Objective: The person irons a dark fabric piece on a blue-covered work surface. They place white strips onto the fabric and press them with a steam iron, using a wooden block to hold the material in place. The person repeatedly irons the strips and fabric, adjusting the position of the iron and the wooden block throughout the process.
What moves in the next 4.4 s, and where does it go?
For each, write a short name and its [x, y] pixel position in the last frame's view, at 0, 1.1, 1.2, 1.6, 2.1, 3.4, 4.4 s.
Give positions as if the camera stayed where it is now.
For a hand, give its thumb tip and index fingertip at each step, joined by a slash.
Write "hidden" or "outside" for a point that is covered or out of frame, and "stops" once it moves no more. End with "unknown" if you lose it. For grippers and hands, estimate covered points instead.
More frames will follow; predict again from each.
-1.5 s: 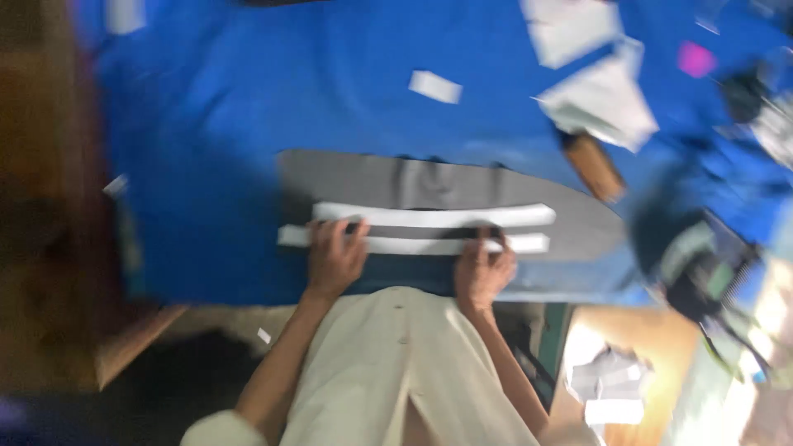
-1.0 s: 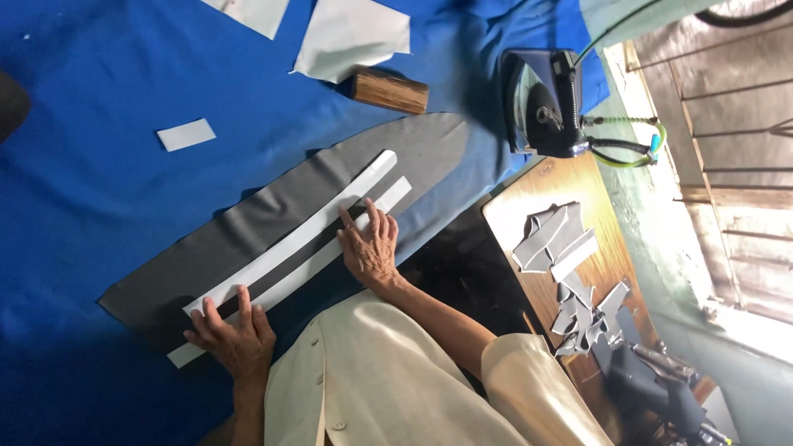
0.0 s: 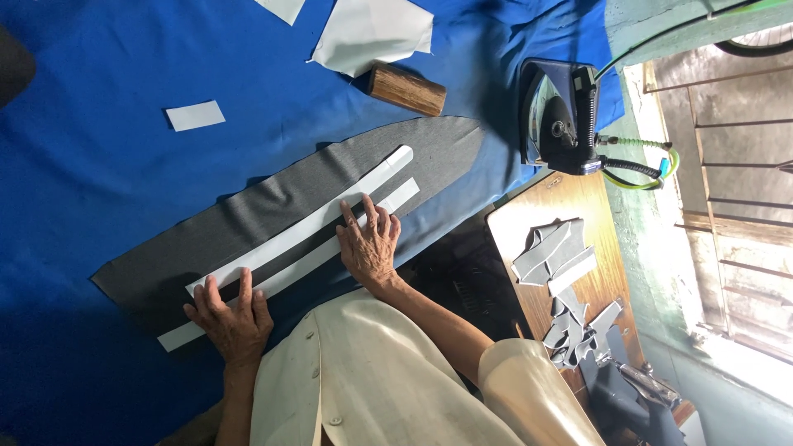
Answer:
left hand: [257, 291]/[243, 272] [275, 292]/[263, 270] [289, 284]/[277, 262] [301, 273]/[283, 250] [302, 273]/[285, 248] [341, 247]/[328, 222] [337, 244]/[330, 221]
right hand: [341, 229]/[343, 205] [337, 229]/[344, 201] [337, 228]/[344, 201] [341, 228]/[347, 201] [341, 228]/[347, 201] [341, 228]/[346, 200] [565, 99]/[597, 95]

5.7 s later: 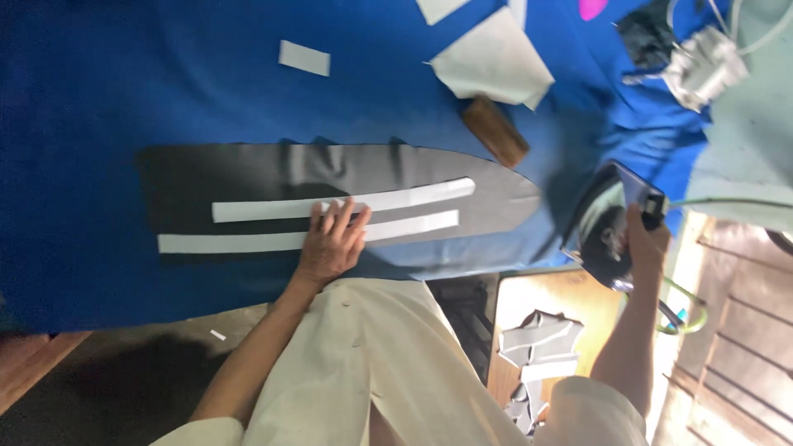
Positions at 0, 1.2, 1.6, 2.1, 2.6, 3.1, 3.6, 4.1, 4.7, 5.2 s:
steam iron with green hose: [615, 227] [435, 236] [431, 239] [438, 239] [450, 252] [413, 218] [398, 218] [411, 213] [422, 212] [422, 212]
left hand: [363, 234]/[367, 209] [364, 234]/[370, 208] [363, 235]/[366, 207] [362, 235]/[363, 207] [363, 235]/[363, 207] [357, 234]/[362, 208] [287, 232]/[282, 208] [191, 213]/[183, 191] [172, 197]/[102, 201] [201, 212]/[180, 197]
right hand: [633, 205]/[628, 229] [426, 245]/[450, 242] [421, 248]/[444, 246] [435, 252]/[458, 258] [443, 269]/[463, 262] [404, 238]/[422, 232] [405, 247]/[408, 239] [411, 240]/[419, 235] [421, 221]/[429, 230] [424, 222]/[429, 225]

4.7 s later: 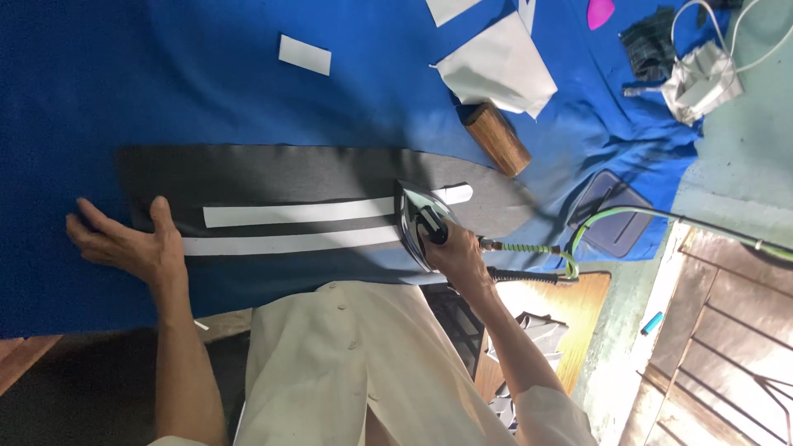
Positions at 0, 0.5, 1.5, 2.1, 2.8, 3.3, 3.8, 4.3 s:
steam iron with green hose: [426, 225] [425, 225] [426, 226] [421, 226] [419, 229] [457, 255] [360, 211] [379, 212]
left hand: [159, 197]/[81, 201] [193, 217]/[171, 202] [298, 248]/[296, 222] [327, 242]/[328, 215] [305, 243]/[309, 220] [305, 244]/[302, 220] [301, 242]/[295, 218] [265, 244]/[260, 223]
right hand: [422, 232]/[430, 241] [424, 232]/[428, 235] [416, 234]/[428, 235] [415, 233]/[426, 239] [408, 242]/[423, 244] [449, 265]/[463, 265] [363, 247]/[368, 231] [378, 245]/[388, 234]

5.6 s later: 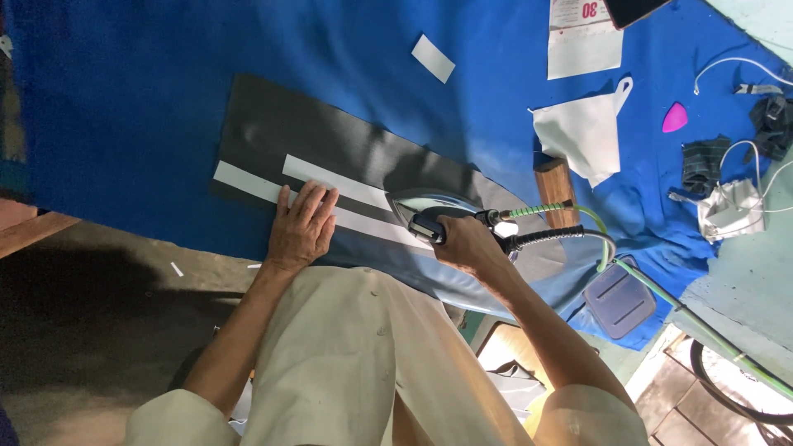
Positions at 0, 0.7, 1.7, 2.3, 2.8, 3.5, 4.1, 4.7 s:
steam iron with green hose: [440, 218] [465, 252] [388, 201] [390, 201] [391, 203] [397, 205] [413, 231] [345, 190]
left hand: [334, 216]/[339, 192] [333, 215]/[337, 192] [279, 197]/[285, 175] [278, 195]/[284, 176] [277, 195]/[284, 177] [279, 195]/[286, 177] [278, 194]/[285, 176] [274, 192]/[280, 175]
right hand: [436, 243]/[440, 243] [456, 274]/[464, 264] [384, 234]/[395, 225] [380, 237]/[394, 228] [383, 235]/[393, 230] [386, 235]/[400, 232] [403, 258]/[414, 249] [332, 223]/[346, 214]

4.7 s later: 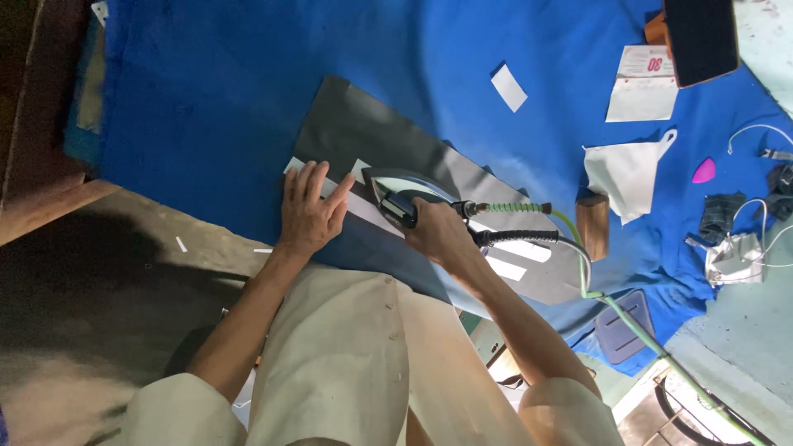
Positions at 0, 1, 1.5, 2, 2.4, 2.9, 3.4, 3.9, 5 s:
steam iron with green hose: [415, 202] [411, 200] [392, 177] [395, 180] [393, 183] [386, 180] [365, 171] [335, 141] [343, 137]
small white rectangular fabric piece: [508, 87] [508, 87] [508, 87] [508, 87] [505, 88] [454, 42] [244, 130] [237, 118] [413, 184]
left hand: [344, 194]/[355, 179] [344, 161]/[341, 159] [457, 73]/[464, 57] [500, 82]/[521, 68] [491, 89]/[516, 71] [445, 31]/[428, 46] [226, 133]/[229, 125] [215, 133]/[192, 94] [402, 207]/[406, 184]
right hand: [400, 232]/[412, 225] [400, 231]/[403, 222] [366, 195]/[373, 181] [369, 192]/[375, 191] [372, 200]/[377, 192] [371, 203]/[377, 197] [351, 206]/[356, 192] [308, 164]/[323, 155] [357, 156]/[362, 150]

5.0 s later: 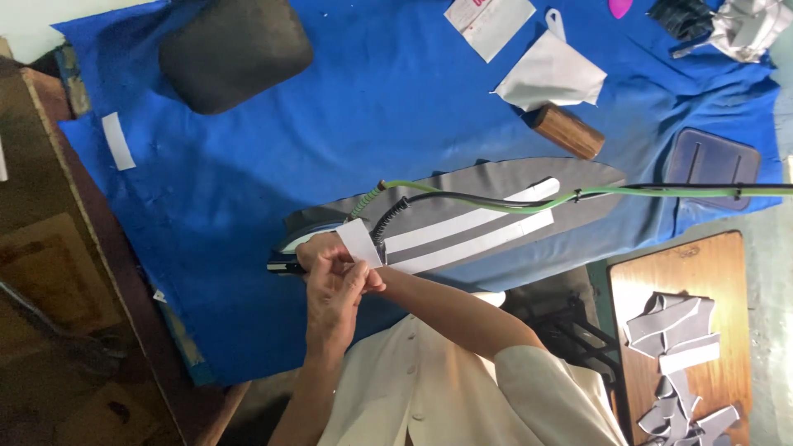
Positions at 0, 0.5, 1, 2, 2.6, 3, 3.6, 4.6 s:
steam iron with green hose: [320, 245] [332, 245] [365, 255] [403, 242] [401, 243] [399, 244] [393, 246] [390, 247]
small white rectangular fabric piece: [359, 244] [253, 289] [223, 317] [332, 261] [333, 258] [331, 258] [330, 259] [323, 259]
left hand: [361, 265]/[355, 248] [278, 287]/[279, 274] [210, 325]/[223, 316] [318, 265]/[317, 262] [320, 262]/[318, 258] [320, 263]/[319, 260] [320, 261]/[319, 259] [317, 262]/[307, 254]
right hand: [337, 249]/[340, 241] [331, 274]/[329, 260] [367, 287]/[371, 270] [413, 271]/[418, 261] [413, 272]/[417, 259] [412, 273]/[415, 261] [406, 276]/[407, 265] [404, 275]/[403, 266]

